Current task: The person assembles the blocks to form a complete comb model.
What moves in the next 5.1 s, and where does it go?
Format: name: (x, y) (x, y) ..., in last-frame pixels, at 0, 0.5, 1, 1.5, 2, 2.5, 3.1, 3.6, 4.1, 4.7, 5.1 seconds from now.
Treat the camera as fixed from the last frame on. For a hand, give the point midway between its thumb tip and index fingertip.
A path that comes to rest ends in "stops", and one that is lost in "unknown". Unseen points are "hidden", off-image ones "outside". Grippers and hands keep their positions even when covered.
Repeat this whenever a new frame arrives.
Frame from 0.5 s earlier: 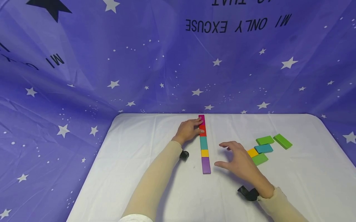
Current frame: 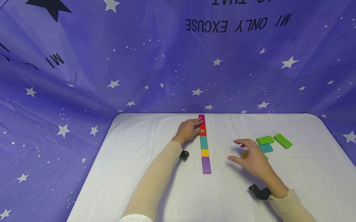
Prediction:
green rectangular block: (259, 159) (259, 159) (259, 159) (259, 159) (261, 161) (262, 161) (245, 162) (231, 167) (221, 172) (213, 180) (210, 184)
right hand: (231, 151) (246, 152) (256, 156) (259, 160) (261, 162) (260, 160) (242, 163) (228, 168) (218, 173) (210, 182) (207, 186)

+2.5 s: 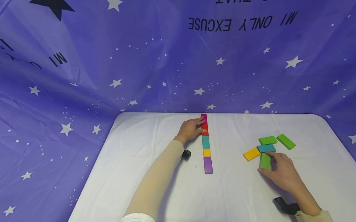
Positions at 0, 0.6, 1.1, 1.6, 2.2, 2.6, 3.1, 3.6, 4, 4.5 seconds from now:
green rectangular block: (265, 162) (247, 162) (233, 168) (223, 172) (215, 180) (212, 184) stops
right hand: (263, 161) (245, 164) (230, 168) (220, 174) (212, 182) (209, 186) (208, 187) (208, 186) (207, 185) (216, 177)

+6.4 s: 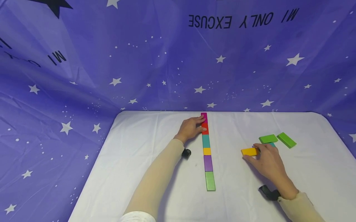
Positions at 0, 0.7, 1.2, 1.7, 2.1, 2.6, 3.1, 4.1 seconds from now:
yellow rectangular block: (249, 152) (248, 152) (246, 144) (240, 136) (234, 131) (227, 125) (222, 120) (213, 114)
right hand: (250, 152) (249, 153) (246, 146) (240, 138) (234, 132) (227, 126) (221, 121) (213, 114)

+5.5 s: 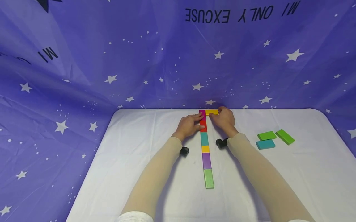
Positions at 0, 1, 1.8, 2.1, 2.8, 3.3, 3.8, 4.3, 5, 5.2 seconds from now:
teal rectangular block: (265, 144) (265, 144) (265, 144) (265, 144) (265, 143) (265, 144) (262, 141) (255, 138) (243, 132) (240, 130)
right hand: (215, 112) (245, 124) (265, 137) (268, 141) (268, 145) (267, 144) (263, 142) (256, 138) (244, 132) (241, 130)

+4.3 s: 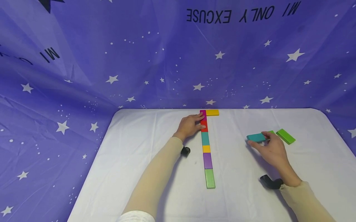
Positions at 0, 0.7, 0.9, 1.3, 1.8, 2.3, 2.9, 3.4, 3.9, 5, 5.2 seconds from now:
teal rectangular block: (256, 138) (244, 131) (241, 129) (235, 127) (227, 125) (221, 123) (216, 121) stops
right hand: (257, 138) (245, 132) (241, 130) (235, 128) (228, 125) (221, 123) (216, 121) (216, 119) (217, 119) (219, 120) (224, 120)

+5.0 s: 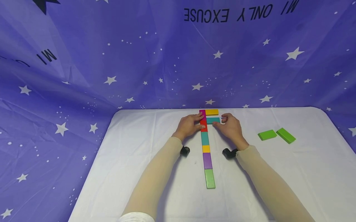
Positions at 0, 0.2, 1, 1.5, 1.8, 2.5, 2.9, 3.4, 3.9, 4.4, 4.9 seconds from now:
green rectangular block: (267, 134) (267, 134) (267, 134) (267, 134) (267, 134) (266, 134) (266, 134) (266, 135) (264, 133) (259, 131) (250, 131)
right hand: (219, 119) (223, 119) (248, 124) (261, 130) (266, 132) (267, 134) (267, 135) (267, 135) (265, 133) (259, 133) (249, 132)

